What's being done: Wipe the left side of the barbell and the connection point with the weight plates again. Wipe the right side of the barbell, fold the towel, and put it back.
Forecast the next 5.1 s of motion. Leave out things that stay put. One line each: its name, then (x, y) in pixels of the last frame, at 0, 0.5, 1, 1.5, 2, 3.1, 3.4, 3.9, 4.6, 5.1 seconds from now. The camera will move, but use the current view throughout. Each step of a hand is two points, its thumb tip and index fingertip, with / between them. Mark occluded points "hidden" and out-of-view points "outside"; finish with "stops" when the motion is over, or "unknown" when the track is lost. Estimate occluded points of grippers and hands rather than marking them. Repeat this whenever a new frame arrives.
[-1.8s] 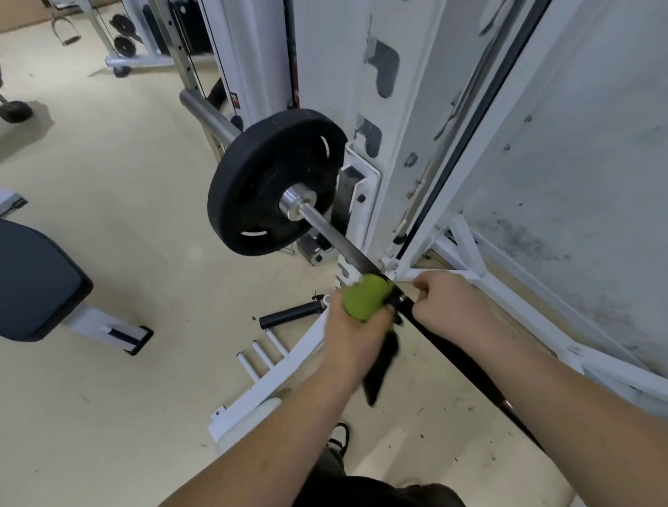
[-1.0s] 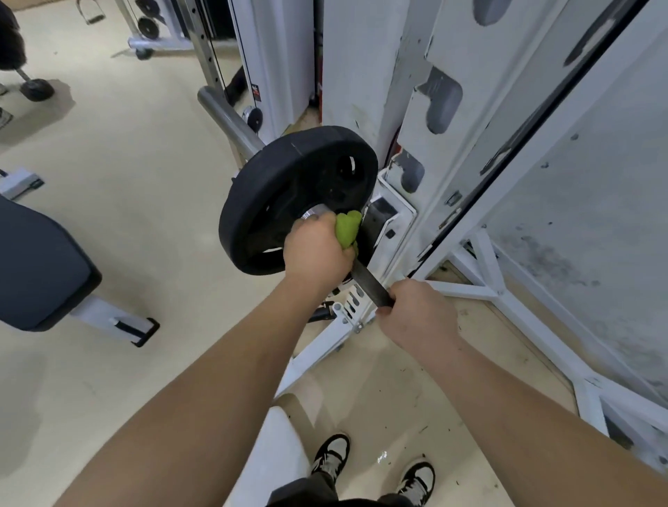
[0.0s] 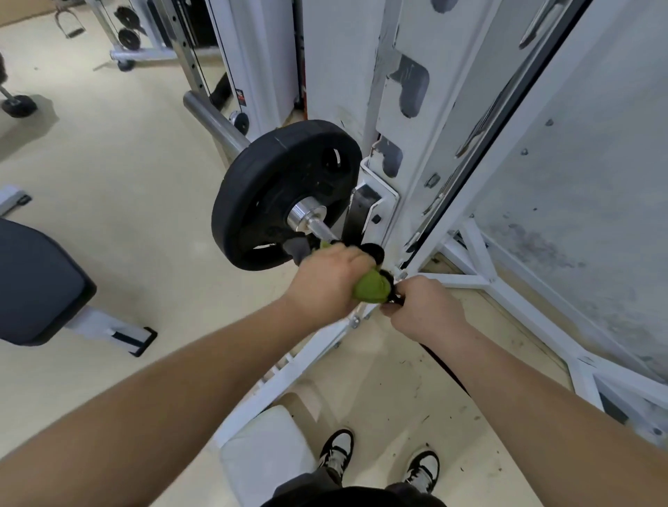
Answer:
green towel with black trim: (360, 277) (381, 290) (415, 300) (372, 311) (377, 321) outside outside outside outside outside
left hand: (354, 289)/(362, 268) (383, 313)/(395, 297) (413, 321)/(415, 294) (387, 329)/(385, 312) (378, 328)/(379, 308) outside outside outside outside outside
right hand: (386, 306)/(396, 310) (412, 332)/(423, 333) (429, 338)/(435, 338) (425, 336)/(417, 328) (422, 335)/(416, 328) outside outside outside outside outside

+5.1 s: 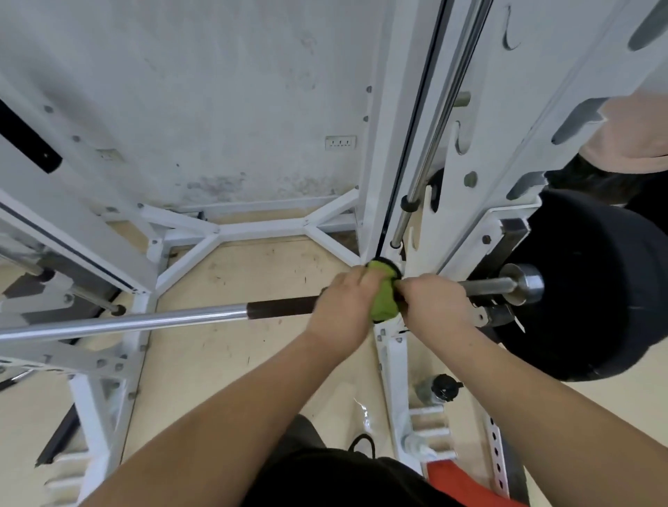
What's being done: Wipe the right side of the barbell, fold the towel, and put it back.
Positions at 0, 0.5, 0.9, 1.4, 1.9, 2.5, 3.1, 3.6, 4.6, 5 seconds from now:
green towel with black trim: (381, 291) (342, 289) (302, 319) (294, 327) (307, 317) (371, 332) (433, 288) (453, 285) (462, 296) (457, 272)
left hand: (354, 311)/(381, 276) (339, 328)/(360, 293) (314, 384)/(337, 344) (307, 327)/(304, 305) (325, 325)/(323, 301) (374, 337)/(374, 316) (412, 305)/(436, 273) (426, 307)/(460, 277) (411, 311)/(458, 290) (456, 276)/(456, 279)
right hand: (403, 295)/(399, 295) (392, 295)/(395, 294) (389, 296)/(394, 296) (357, 296)/(364, 297) (364, 295)/(363, 294) (426, 301)/(403, 280) (472, 300)/(467, 290) (483, 296)/(473, 284) (520, 305)/(524, 260) (495, 297)/(503, 280)

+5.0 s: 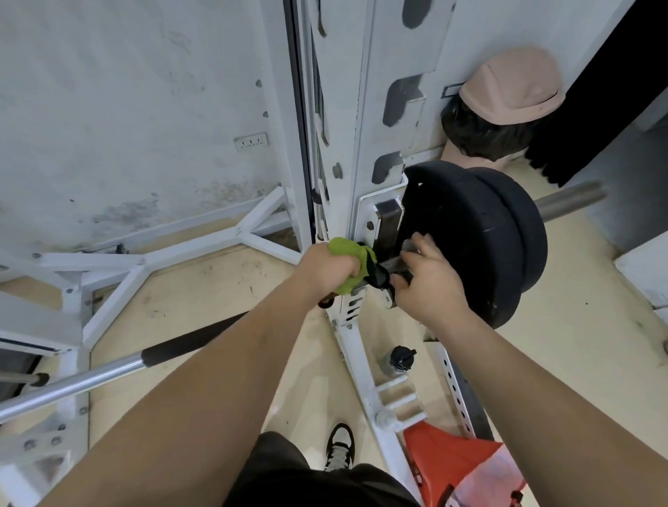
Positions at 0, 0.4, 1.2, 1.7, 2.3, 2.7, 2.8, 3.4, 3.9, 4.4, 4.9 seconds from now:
green towel with black trim: (353, 262) (326, 287) (354, 290) (270, 300) (28, 478) outside outside outside outside outside outside
left hand: (352, 266)/(354, 269) (319, 282)/(306, 286) (333, 312)/(353, 293) (275, 277)/(279, 283) outside outside outside outside outside outside outside
right hand: (395, 276)/(402, 257) (397, 271)/(396, 259) (402, 267)/(397, 246) (289, 284)/(287, 296) (51, 410)/(89, 415) outside outside outside outside outside outside

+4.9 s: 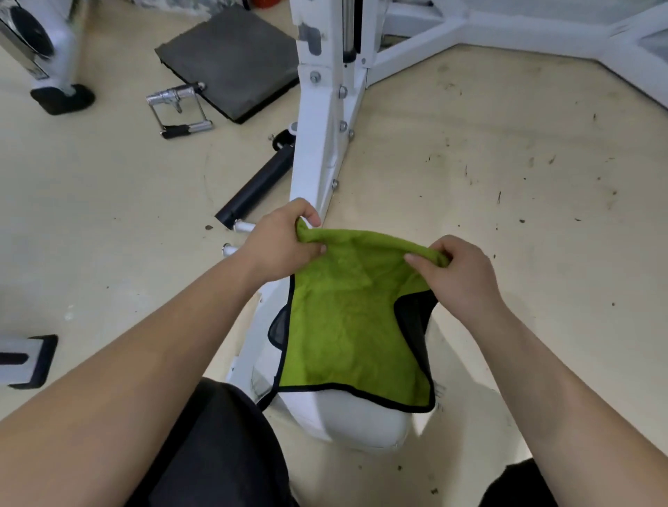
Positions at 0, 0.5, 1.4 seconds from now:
green towel with black trim: (353, 317) (354, 350) (327, 337)
left hand: (322, 249)/(312, 237) (297, 372)/(286, 343) (300, 290)/(280, 286)
right hand: (407, 258)/(422, 266) (414, 382)/(412, 370) (382, 303)/(394, 303)

